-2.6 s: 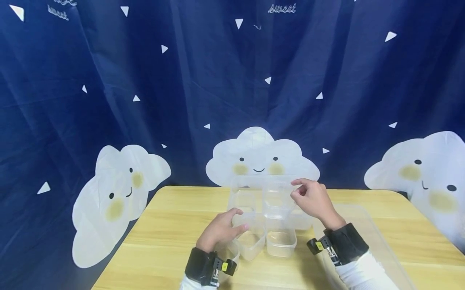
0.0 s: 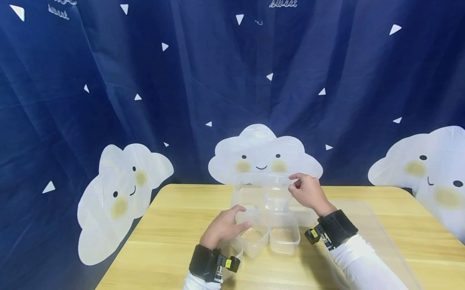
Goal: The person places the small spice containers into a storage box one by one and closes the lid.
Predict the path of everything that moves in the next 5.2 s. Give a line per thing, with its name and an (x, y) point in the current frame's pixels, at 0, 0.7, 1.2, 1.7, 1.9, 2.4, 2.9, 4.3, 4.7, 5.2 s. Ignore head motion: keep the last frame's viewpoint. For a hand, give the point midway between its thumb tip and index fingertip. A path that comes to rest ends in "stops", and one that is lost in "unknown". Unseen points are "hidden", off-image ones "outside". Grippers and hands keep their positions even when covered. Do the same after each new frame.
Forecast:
right hand: (291, 183) (288, 184) (287, 186) (286, 188) (287, 188) (286, 189) (285, 191) (285, 194) stops

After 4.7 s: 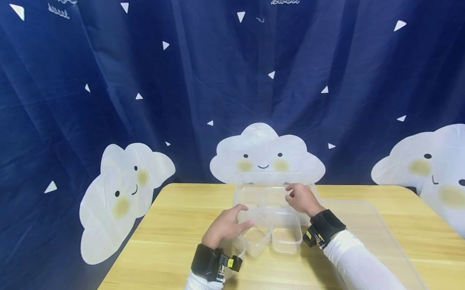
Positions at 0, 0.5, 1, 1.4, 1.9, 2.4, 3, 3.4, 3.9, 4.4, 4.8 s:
right hand: (287, 194) (286, 195) (286, 195) (286, 197) (285, 197) (285, 198) (285, 198) (285, 198) (289, 196) (298, 194) (311, 193)

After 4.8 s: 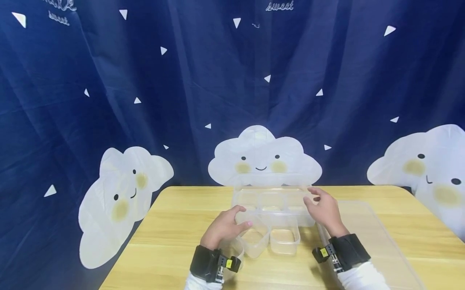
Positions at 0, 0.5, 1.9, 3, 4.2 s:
left hand: (247, 218) (247, 217) (220, 229) (217, 238) (231, 241)
right hand: (308, 194) (319, 199) (317, 206) stops

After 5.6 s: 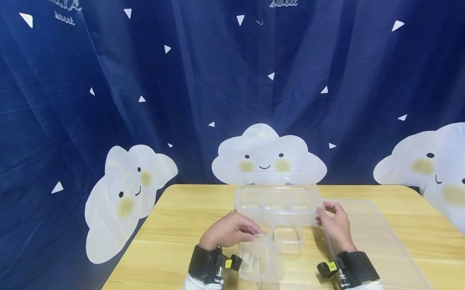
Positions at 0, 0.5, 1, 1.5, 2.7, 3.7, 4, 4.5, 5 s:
small clear plastic spice container: (261, 259) (271, 251) (272, 242) (267, 232) (259, 208) (255, 203) (253, 200) (252, 195) (250, 192)
left hand: (257, 238) (264, 232) (260, 226) (257, 220) (244, 206) (240, 199) (238, 197) (237, 192) (236, 187)

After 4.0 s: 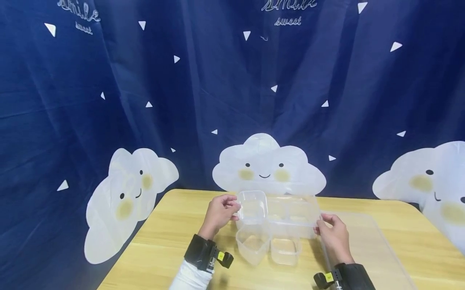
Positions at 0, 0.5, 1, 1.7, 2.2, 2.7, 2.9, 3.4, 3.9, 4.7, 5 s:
small clear plastic spice container: (252, 207) (251, 201) (250, 198) (249, 195) (247, 192) (248, 189) (249, 189) (250, 188) (250, 185) (249, 189) (249, 192)
left hand: (238, 203) (236, 198) (236, 193) (235, 191) (233, 188) (235, 185) (236, 185) (237, 184) (237, 183) (237, 189) (238, 191)

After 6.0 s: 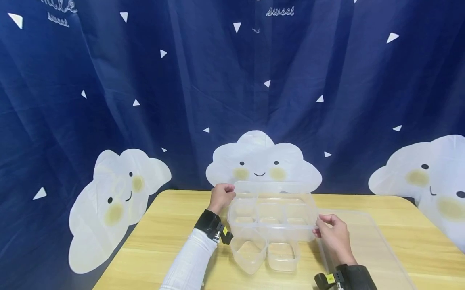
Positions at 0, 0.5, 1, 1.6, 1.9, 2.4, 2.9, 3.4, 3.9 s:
left hand: (233, 191) (234, 193) (234, 193) (232, 200) (232, 211) (229, 218) (229, 216) (231, 218) (232, 220)
right hand: (319, 220) (319, 220) (319, 221) (319, 221) (319, 221) (321, 220) (309, 223) (297, 241) (295, 249)

